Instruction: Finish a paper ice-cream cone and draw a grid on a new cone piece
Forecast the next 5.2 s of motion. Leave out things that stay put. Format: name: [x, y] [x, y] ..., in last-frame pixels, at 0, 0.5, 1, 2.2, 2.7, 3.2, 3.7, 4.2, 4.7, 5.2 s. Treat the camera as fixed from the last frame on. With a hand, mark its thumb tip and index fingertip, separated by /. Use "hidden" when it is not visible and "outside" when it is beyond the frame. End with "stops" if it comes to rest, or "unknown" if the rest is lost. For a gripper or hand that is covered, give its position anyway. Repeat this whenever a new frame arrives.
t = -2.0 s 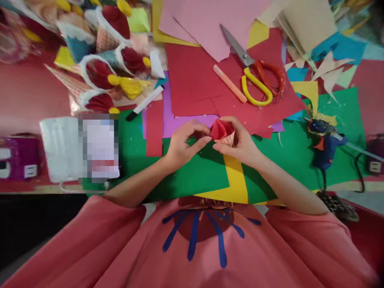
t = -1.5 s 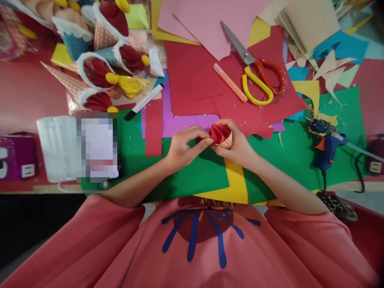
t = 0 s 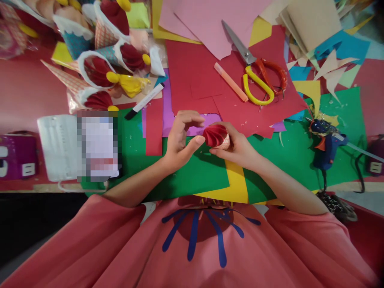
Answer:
checkered paper ice-cream cone with red pleated top: [217, 137] [211, 149] [218, 140] [218, 140] [210, 139] [216, 123] [225, 96] [213, 103] [196, 99] [196, 99]
clear plastic bag of yellow clay: [133, 84] [133, 84] [133, 84] [133, 84] [133, 84] [133, 84] [133, 84] [142, 85] [150, 85] [209, 125]
white marker with black cap: [145, 101] [145, 101] [145, 101] [145, 101] [145, 101] [145, 101] [145, 101] [145, 101] [160, 111] [149, 108]
left hand: [202, 139]/[204, 121] [212, 137]/[222, 148] [206, 162]/[213, 115] [218, 159]/[224, 127] [204, 124]/[206, 125] [214, 140]/[216, 112] [180, 96]/[179, 108] [155, 93]/[156, 75] [162, 91]/[150, 78] [210, 128]/[210, 120]
right hand: [208, 152]/[208, 129] [205, 155]/[205, 147] [210, 156]/[208, 130] [205, 149]/[206, 126] [200, 153]/[207, 139] [208, 145]/[207, 130] [220, 101]/[213, 88] [220, 103]/[204, 95] [208, 114]/[202, 104] [223, 127]/[221, 122]

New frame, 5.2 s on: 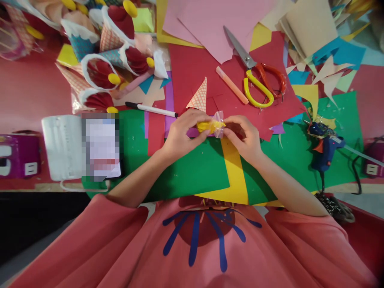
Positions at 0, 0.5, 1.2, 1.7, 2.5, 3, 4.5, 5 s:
clear plastic bag of yellow clay: [211, 126] [210, 129] [217, 133] [218, 134] [210, 132] [203, 137] [157, 85] [157, 85]
left hand: [211, 130]/[211, 121] [208, 137]/[214, 119] [214, 136]/[211, 137] [215, 135]/[212, 137] [214, 137]/[212, 128] [215, 137]/[203, 137] [217, 135]/[219, 125] [222, 141]/[218, 132]
right hand: [224, 129]/[221, 123] [217, 134]/[215, 125] [213, 141]/[210, 129] [214, 139]/[214, 133] [219, 136]/[220, 133] [217, 139]/[219, 135] [220, 138]/[219, 123] [217, 139]/[215, 137]

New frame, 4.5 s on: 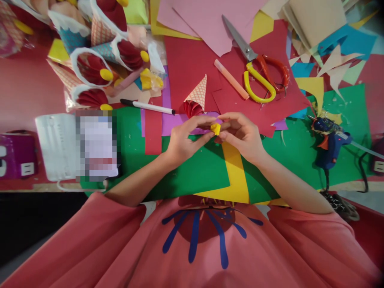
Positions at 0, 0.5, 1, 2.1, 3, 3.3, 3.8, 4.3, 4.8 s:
small yellow clay ball: [216, 129] [217, 133] [222, 122] [210, 124] hidden hidden [224, 140] [222, 141] hidden
left hand: [216, 133]/[218, 122] [221, 138]/[218, 130] [209, 122]/[214, 107] [216, 128]/[215, 118] [197, 109]/[232, 128] [194, 109]/[236, 136] [194, 107]/[237, 138] [202, 115]/[232, 126] [204, 113]/[234, 134]
right hand: [219, 136]/[218, 120] [216, 136]/[214, 135] [227, 124]/[228, 103] [219, 141]/[206, 133] [220, 133]/[212, 106] [204, 150]/[200, 108] [210, 152]/[205, 108] [209, 153]/[201, 113] [200, 164]/[195, 124]

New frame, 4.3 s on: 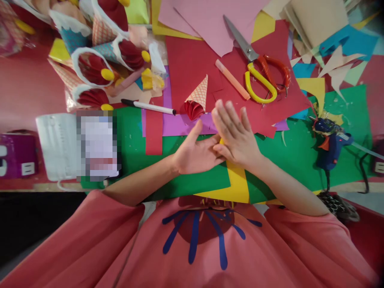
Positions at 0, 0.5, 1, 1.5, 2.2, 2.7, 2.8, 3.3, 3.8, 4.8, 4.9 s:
small yellow clay ball: [223, 142] hidden hidden hidden [218, 138] [217, 138] [218, 140] [219, 139] [221, 140] [217, 139] [215, 135]
left hand: [203, 115]/[233, 127] [205, 113]/[235, 135] unknown
right hand: [210, 154]/[202, 113] [201, 164]/[195, 124] [200, 171]/[189, 134] [200, 174]/[184, 142] [217, 143]/[209, 131] [216, 148]/[206, 127] [218, 145]/[208, 133] [219, 145]/[209, 131] [219, 147]/[212, 135] [216, 147]/[210, 134] [212, 152]/[207, 125]

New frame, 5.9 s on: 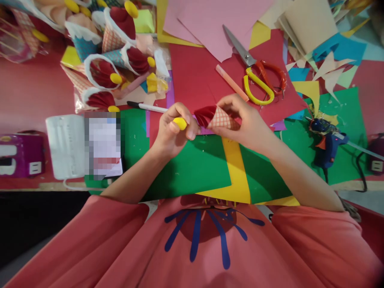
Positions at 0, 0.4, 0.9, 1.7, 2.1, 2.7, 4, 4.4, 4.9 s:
checkered paper ice-cream cone with red pleated top: [215, 118] [222, 142] [218, 148] [217, 146] [218, 145] [219, 144] [219, 144] [219, 144] [222, 142]
small yellow clay ball: [180, 123] [201, 120] [211, 118] [213, 122] [213, 121] [214, 120] [216, 123] [216, 124] [211, 125]
left hand: [176, 122]/[187, 129] [205, 122]/[204, 109] [212, 115]/[212, 114] [213, 121]/[216, 116] [213, 121]/[216, 114] [198, 116]/[217, 113] [199, 121]/[220, 116] [199, 124]/[219, 119] [209, 127]/[216, 118]
right hand: [208, 129]/[210, 110] [229, 149]/[217, 130] [222, 160]/[213, 137] [219, 156]/[211, 135] [220, 154]/[213, 134] [220, 151]/[214, 132] [218, 150]/[213, 132] [219, 150]/[213, 132] [226, 148]/[219, 133]

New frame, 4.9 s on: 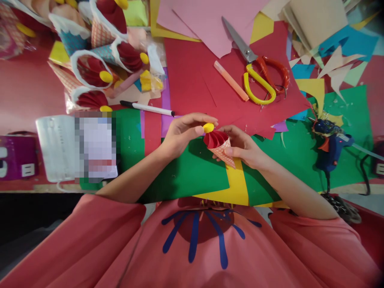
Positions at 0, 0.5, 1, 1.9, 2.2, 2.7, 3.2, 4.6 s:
small yellow clay ball: [208, 127] [208, 131] [207, 133] [208, 128] [211, 126] [206, 136] [211, 127] [210, 130]
left hand: [205, 129]/[213, 120] [202, 138]/[213, 117] [212, 133]/[217, 129] [214, 136]/[215, 125] [210, 135]/[216, 118] [209, 143]/[215, 132] [212, 128]/[212, 123] [216, 137]/[214, 127]
right hand: [223, 152]/[217, 135] [225, 152]/[214, 131] [218, 154]/[213, 132] [221, 150]/[216, 131] [219, 154]/[215, 131] [220, 161]/[213, 142] [214, 158]/[217, 132] [213, 159]/[211, 135]

